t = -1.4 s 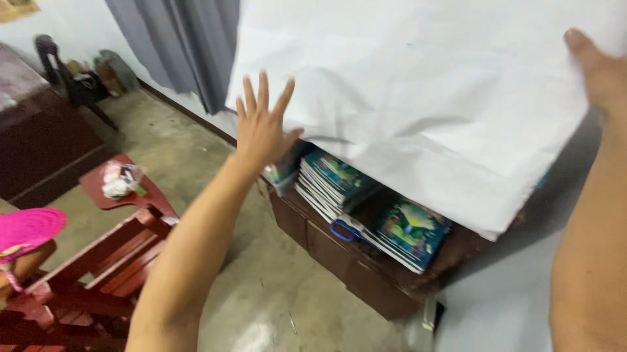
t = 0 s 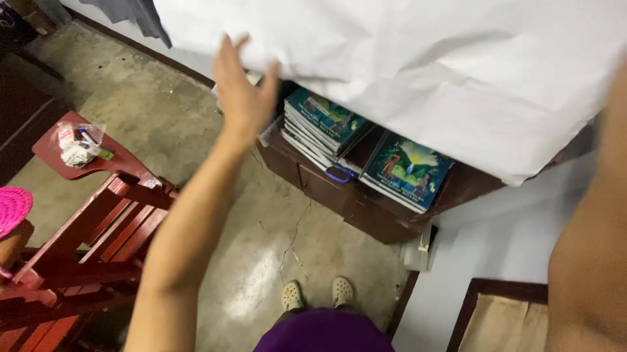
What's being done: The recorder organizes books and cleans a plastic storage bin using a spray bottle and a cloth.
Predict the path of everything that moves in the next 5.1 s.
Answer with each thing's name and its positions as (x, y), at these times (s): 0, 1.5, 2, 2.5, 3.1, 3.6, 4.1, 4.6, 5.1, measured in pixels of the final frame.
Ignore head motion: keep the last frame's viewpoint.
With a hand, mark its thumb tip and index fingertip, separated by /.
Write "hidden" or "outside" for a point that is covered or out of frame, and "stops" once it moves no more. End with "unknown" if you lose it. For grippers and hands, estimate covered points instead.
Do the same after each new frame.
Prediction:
stack of green illustrated textbooks: (409, 171) (412, 176) (398, 183) (241, 309) outside outside hidden hidden hidden
stack of green illustrated textbooks: (326, 117) (326, 117) (326, 117) (326, 117) (326, 117) (326, 117) (326, 117) (313, 125) (318, 124)
left hand: (274, 61)/(240, 34) (386, 164)/(361, 169) (383, 194)/(357, 195) outside/(210, 349) outside outside (144, 296)/(134, 291) (291, 118)/(275, 116) (294, 98)/(264, 101)
right hand: (509, 108)/(550, 45) (421, 195)/(414, 200) unknown

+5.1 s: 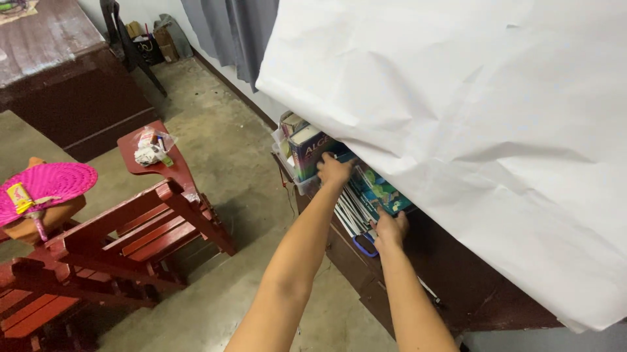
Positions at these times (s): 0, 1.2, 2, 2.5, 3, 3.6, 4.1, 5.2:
stack of green illustrated textbooks: (372, 188) (321, 284) outside outside outside stops
stack of green illustrated textbooks: hidden (372, 192) hidden hidden hidden (368, 191) (374, 198) outside
left hand: (355, 160)/(328, 155) (291, 297)/(292, 292) outside outside (39, 340)/(36, 338) (356, 185)/(344, 166) (368, 185)/(340, 168) outside
right hand: (378, 205)/(389, 203) (338, 316)/(336, 294) outside outside (141, 305)/(150, 285) (367, 210)/(395, 214) (380, 218)/(398, 215) outside

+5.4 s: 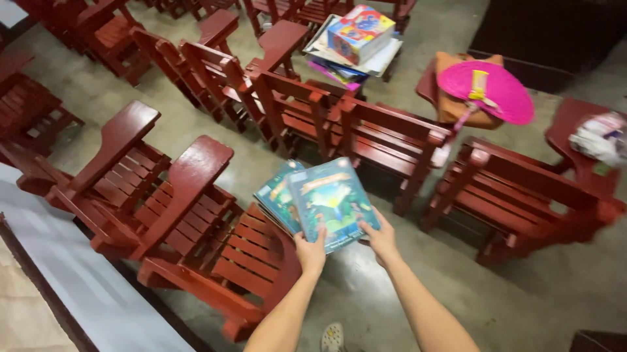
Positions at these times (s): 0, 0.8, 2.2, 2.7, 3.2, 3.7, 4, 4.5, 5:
stack of green illustrated textbooks: (332, 203) (297, 181) (297, 181) (297, 181) hidden hidden hidden hidden hidden
stack of green illustrated textbooks: hidden hidden outside outside (317, 206) (298, 181) stops
left hand: (326, 229)/(308, 231) (380, 185)/(350, 166) outside outside (319, 230)/(308, 228) (311, 200)/(272, 200) (398, 198)/(381, 167) outside outside
right hand: (361, 224)/(369, 208) (414, 215)/(427, 208) outside outside (351, 218)/(356, 205) (325, 201)/(339, 181) (399, 205)/(410, 190) outside outside

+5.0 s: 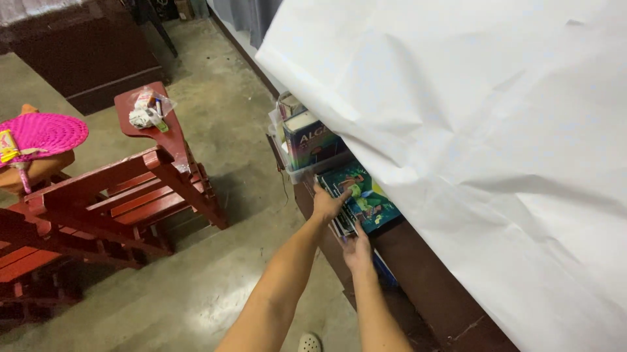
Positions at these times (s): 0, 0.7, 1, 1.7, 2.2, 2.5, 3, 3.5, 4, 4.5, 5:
stack of green illustrated textbooks: (359, 198) (333, 252) (149, 301) outside outside outside hidden hidden hidden hidden hidden
clear plastic storage bin: (309, 153) (309, 153) (309, 153) (309, 153) (309, 153) (309, 153) (309, 153) (316, 158) (333, 178) (344, 191) (341, 184)
left hand: (348, 191)/(312, 178) (314, 262)/(298, 252) (164, 320)/(152, 317) outside outside outside (292, 163)/(274, 154) (300, 158)/(287, 147) (320, 182)/(314, 180) (315, 179)/(312, 177) (306, 158)/(294, 148)
right hand: (358, 221)/(351, 222) (345, 296)/(345, 285) (226, 314)/(229, 288) outside outside (142, 265)/(147, 250) (324, 178)/(340, 169) (359, 159)/(368, 159) (369, 179)/(378, 173) (361, 211)/(397, 213) (380, 196)/(419, 187)

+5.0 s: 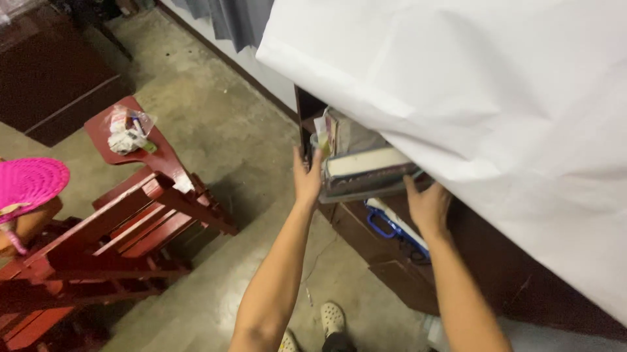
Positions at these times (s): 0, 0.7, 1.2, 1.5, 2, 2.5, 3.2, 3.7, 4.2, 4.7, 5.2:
clear plastic storage bin: (362, 176) (353, 161) (355, 156) (363, 162) (366, 158) (366, 182) (389, 204) (406, 212) (438, 198) (417, 197) (431, 209)
rainbow Algebra 1 textbook: (368, 169) (368, 169) (352, 138) (359, 146) (359, 143) (387, 182) (384, 177) (380, 176) (350, 177) (326, 192) (298, 204)
left hand: (319, 155)/(301, 145) (305, 135)/(304, 126) (318, 107)/(320, 88) (324, 137)/(325, 115) (330, 147)/(338, 116) (373, 195)/(363, 171) (367, 149)/(347, 153) (337, 151)/(325, 163) (281, 179)/(286, 184) (260, 203)/(267, 205) (232, 230)/(239, 230)
right hand: (403, 179)/(441, 162) (373, 181)/(422, 167) (368, 182)/(372, 169) (358, 190)/(364, 170) (377, 188)/(369, 171) (414, 201)/(411, 197) (379, 234)/(381, 225) (403, 239)/(414, 233) (468, 220)/(476, 205) (415, 227)/(441, 208) (449, 230)/(479, 218)

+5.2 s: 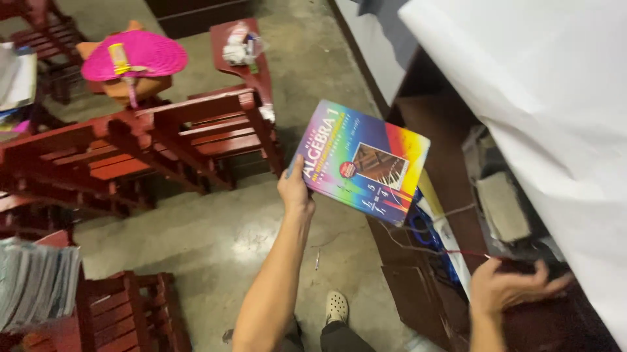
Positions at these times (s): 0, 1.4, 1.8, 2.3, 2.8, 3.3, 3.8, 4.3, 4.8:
clear plastic storage bin: (509, 210) (509, 210) (509, 210) (509, 210) (509, 210) (496, 208) (491, 188) (491, 188) hidden
rainbow Algebra 1 textbook: (364, 161) outside outside (58, 348) stops
worn beige book with loose papers: (504, 205) (504, 205) (504, 205) (504, 205) (504, 205) (497, 210) (489, 235) (298, 285) outside
left hand: (299, 157)/(302, 161) outside outside (126, 263)/(113, 258) (466, 228)/(445, 201) (505, 205)/(460, 193) (444, 225)/(431, 197) (264, 272)/(269, 241) (48, 342)/(65, 325)
right hand: (496, 256)/(537, 258) (85, 351)/(86, 338) (85, 346)/(108, 315) (246, 251)/(257, 232) (469, 238)/(531, 222) (495, 243)/(518, 222) (467, 275)/(501, 282) (349, 232)/(337, 232) (138, 304)/(140, 307)

